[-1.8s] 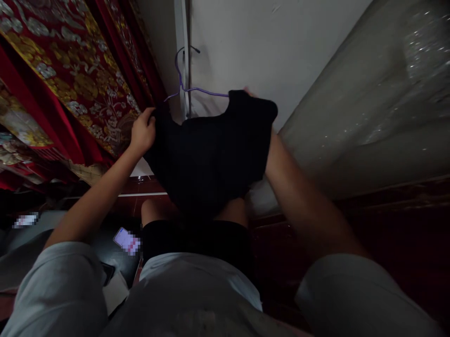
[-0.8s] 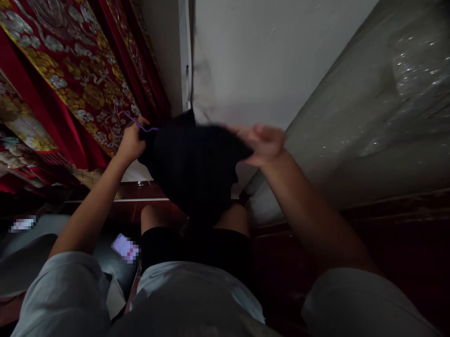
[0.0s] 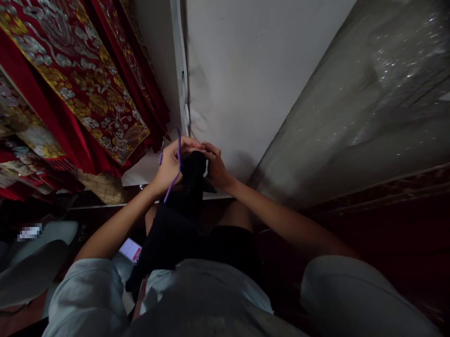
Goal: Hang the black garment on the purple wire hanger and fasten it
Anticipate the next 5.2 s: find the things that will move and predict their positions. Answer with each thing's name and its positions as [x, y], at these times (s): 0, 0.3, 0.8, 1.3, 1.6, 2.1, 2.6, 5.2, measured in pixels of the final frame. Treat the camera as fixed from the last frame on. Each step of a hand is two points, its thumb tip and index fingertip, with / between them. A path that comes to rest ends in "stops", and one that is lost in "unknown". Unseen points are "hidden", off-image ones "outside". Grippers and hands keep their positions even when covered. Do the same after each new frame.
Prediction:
black garment: [176, 213] [172, 226] [193, 155] [195, 161] [198, 155] [195, 154] [196, 155] [196, 179]
purple wire hanger: [179, 167] [180, 169] [191, 85] [193, 105] stops
left hand: [205, 156]/[199, 150] [184, 169]/[184, 153] [162, 176]/[165, 162] [194, 178]/[191, 178] [195, 192]/[192, 197] [199, 193]/[190, 179] [201, 201]/[200, 194] [194, 156]/[196, 156]
right hand: [194, 175]/[196, 153] [201, 180]/[201, 164] [214, 128]/[225, 114] [210, 150]/[213, 124] [197, 180]/[197, 168] [200, 192]/[198, 189] [201, 194]/[198, 193] unknown

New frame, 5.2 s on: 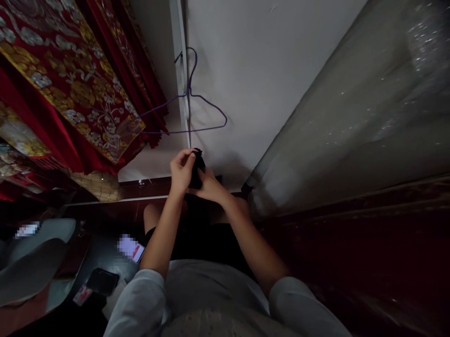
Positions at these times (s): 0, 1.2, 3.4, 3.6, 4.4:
black garment: [196, 178] [201, 172] [214, 153] [210, 156] [212, 148]
purple wire hanger: [188, 96] [188, 96] [190, 86] [191, 89] [196, 69]
left hand: [194, 153]/[195, 153] [160, 165]/[158, 170] [173, 102]/[176, 98] [162, 115]/[165, 117] [166, 102]/[164, 97]

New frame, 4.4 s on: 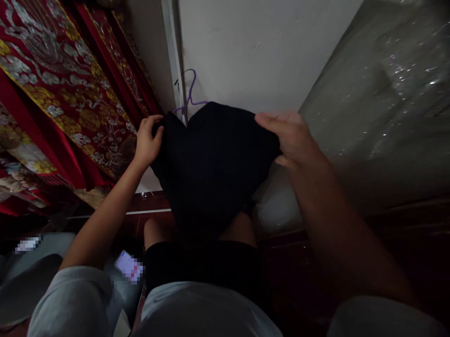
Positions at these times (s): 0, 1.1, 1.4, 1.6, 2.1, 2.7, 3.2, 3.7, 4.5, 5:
black garment: [210, 167] [196, 182] [193, 169] [192, 157] [199, 168] stops
purple wire hanger: [190, 102] [164, 120] [165, 109] [165, 99] [179, 124] stops
left hand: [166, 125]/[164, 120] [144, 114]/[144, 113] [176, 160]/[175, 150] [185, 170]/[178, 153] [195, 203]/[198, 203] [201, 217]/[187, 203] [201, 219]/[190, 204] [197, 216]/[182, 202] [201, 217]/[189, 205] [201, 218]/[188, 206]
right hand: [252, 113]/[249, 129] [235, 110]/[232, 125] [234, 104]/[231, 114] [240, 96]/[236, 105] [260, 135]/[255, 137] [202, 213]/[204, 212] [203, 215]/[204, 219] [195, 209]/[197, 217] [201, 213]/[204, 211] [204, 211]/[203, 213]

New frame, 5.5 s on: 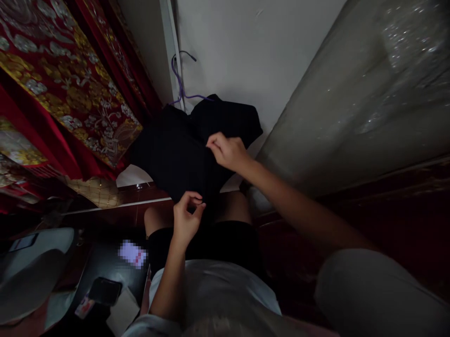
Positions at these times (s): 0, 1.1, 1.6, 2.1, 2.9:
black garment: [193, 154] [199, 166] [177, 160] [193, 177] [190, 180]
left hand: [203, 204]/[202, 199] [197, 124]/[195, 131] [103, 128]/[113, 140] [165, 167]/[162, 174] unknown
right hand: [207, 146]/[207, 146] [195, 125]/[201, 135] [193, 165]/[195, 169] [197, 160]/[199, 162] [190, 128]/[188, 134]

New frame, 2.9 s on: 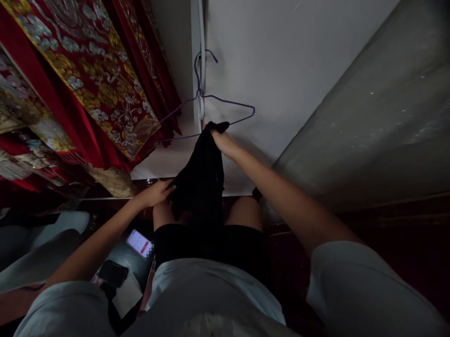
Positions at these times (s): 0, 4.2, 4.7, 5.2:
black garment: [202, 178] [210, 155] [211, 173] [182, 217]
purple wire hanger: [200, 96] [200, 96] [170, 120] [188, 147]
right hand: [207, 125]/[204, 131] [288, 93]/[254, 109] [234, 113]/[213, 134] [208, 160]/[212, 137]

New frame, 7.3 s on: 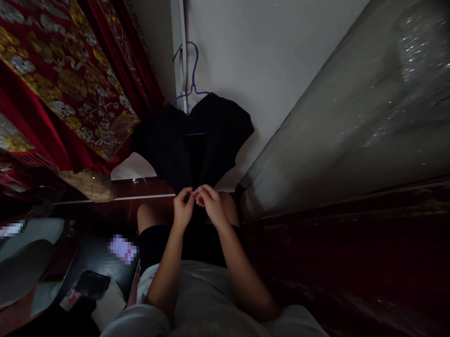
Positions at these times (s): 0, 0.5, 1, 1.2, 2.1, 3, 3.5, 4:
black garment: [193, 145] [193, 145] [193, 143] [193, 143] [191, 151] [190, 160] [201, 136] [190, 182]
left hand: [195, 192]/[195, 190] [193, 191]/[194, 194] [186, 189]/[187, 194] [184, 189]/[186, 191] [196, 201]/[198, 206] [166, 89]/[166, 97] [150, 152]/[150, 159] [187, 135]/[185, 142]
right hand: [198, 187]/[196, 194] [196, 190]/[196, 190] [189, 191]/[188, 188] [189, 190]/[188, 189] [202, 113]/[197, 115] [190, 143]/[185, 144] [188, 148]/[183, 151] [195, 170]/[191, 161]

